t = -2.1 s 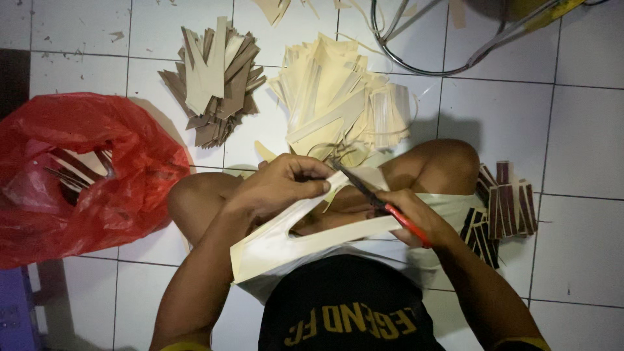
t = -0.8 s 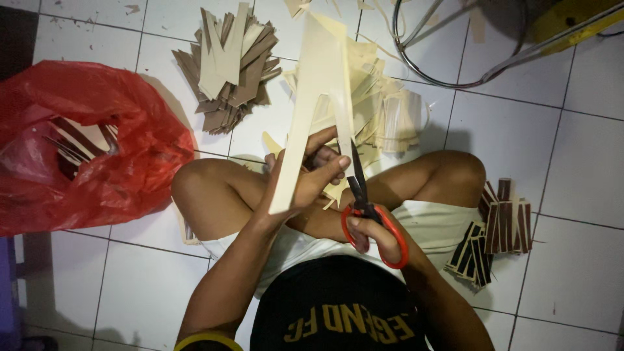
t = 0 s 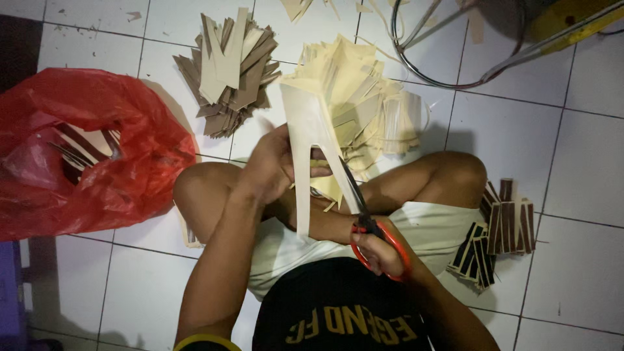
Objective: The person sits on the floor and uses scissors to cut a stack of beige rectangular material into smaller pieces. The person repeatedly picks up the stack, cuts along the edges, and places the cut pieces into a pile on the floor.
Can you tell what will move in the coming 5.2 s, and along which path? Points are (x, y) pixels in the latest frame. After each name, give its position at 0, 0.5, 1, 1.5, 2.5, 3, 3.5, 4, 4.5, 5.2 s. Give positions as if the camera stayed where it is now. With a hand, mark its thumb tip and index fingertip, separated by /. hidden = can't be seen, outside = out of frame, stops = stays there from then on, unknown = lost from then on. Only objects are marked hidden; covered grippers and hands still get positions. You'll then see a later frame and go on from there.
red-handled scissors: (366, 220) (363, 216) (369, 214) (368, 213) (369, 211) (379, 215) (380, 218) (376, 225) (369, 213) (370, 210)
beige V-shaped piece: (312, 137) (319, 146) (328, 156) (329, 164) (327, 204) (216, 77) (226, 58) stops
beige V-shaped piece: hidden hidden hidden hidden (342, 123) (342, 123) (341, 122) (306, 73) (326, 82) (345, 103)
left hand: (306, 134)/(319, 124) (333, 149)/(332, 135) (341, 159)/(337, 138) (334, 147)/(327, 122) (342, 184)/(339, 186) (180, 82)/(168, 68) (324, 124)/(302, 99) (323, 146)/(325, 128) (346, 169)/(347, 154) (346, 167)/(349, 152)
right hand: (357, 234)/(359, 247) (356, 229)/(356, 237) (358, 228)/(357, 239) (358, 224)/(355, 240) (360, 220)/(358, 223) (368, 224)/(371, 232) (369, 224)/(371, 224) (365, 233)/(363, 232) (361, 226)/(364, 241) (358, 223)/(363, 240)

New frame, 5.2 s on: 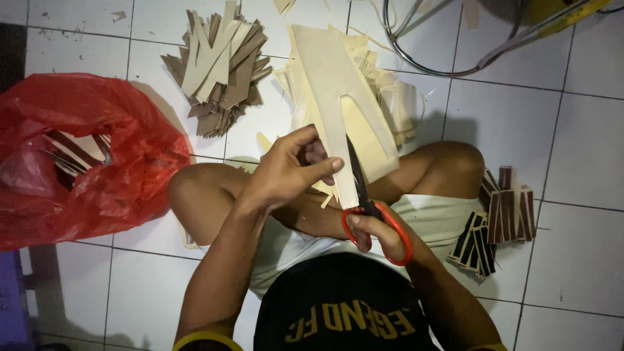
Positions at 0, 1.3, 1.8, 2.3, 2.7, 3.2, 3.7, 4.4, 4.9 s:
red-handled scissors: (367, 205) (372, 219) (379, 215) (385, 219) (380, 221) (377, 218) stops
beige V-shaped piece: (336, 98) (340, 152) (345, 153) (347, 158) (352, 161) (355, 166) (365, 180) (363, 182) (370, 199)
left hand: (340, 164)/(342, 148) (311, 136)/(304, 115) (320, 158)/(319, 130) (324, 161)/(325, 137) (336, 161)/(335, 132) (336, 163)/(335, 139) (344, 168)/(346, 143) (338, 159)/(327, 114) (347, 161)/(341, 126)
right hand: (355, 219)/(360, 236) (360, 224)/(364, 239) (371, 230)/(377, 243) (380, 235)/(383, 245) (370, 234)/(381, 248) (368, 230)/(374, 246) (363, 221)/(365, 238) (358, 215)/(350, 222) (358, 216)/(346, 214)

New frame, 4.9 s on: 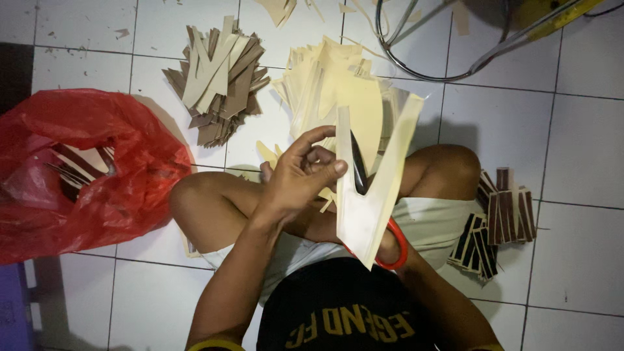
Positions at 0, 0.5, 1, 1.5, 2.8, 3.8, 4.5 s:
red-handled scissors: (375, 219) (372, 214) (368, 206) (382, 207) (360, 209) (368, 212) (361, 207)
beige V-shaped piece: (369, 203) (369, 216) (346, 238) (292, 242) (309, 83) (307, 114) (315, 142)
left hand: (344, 165)/(337, 132) (342, 172)/(332, 134) (335, 160)/(338, 153) (337, 181)/(342, 177) (332, 156)/(326, 133) (306, 152)/(316, 134) (331, 152)/(329, 141)
right hand: (357, 221)/(345, 218) (359, 216)/(343, 215) (357, 224)/(353, 233) (372, 224)/(368, 220) (351, 222)/(357, 236) (357, 224)/(363, 237) (362, 205)/(359, 235)

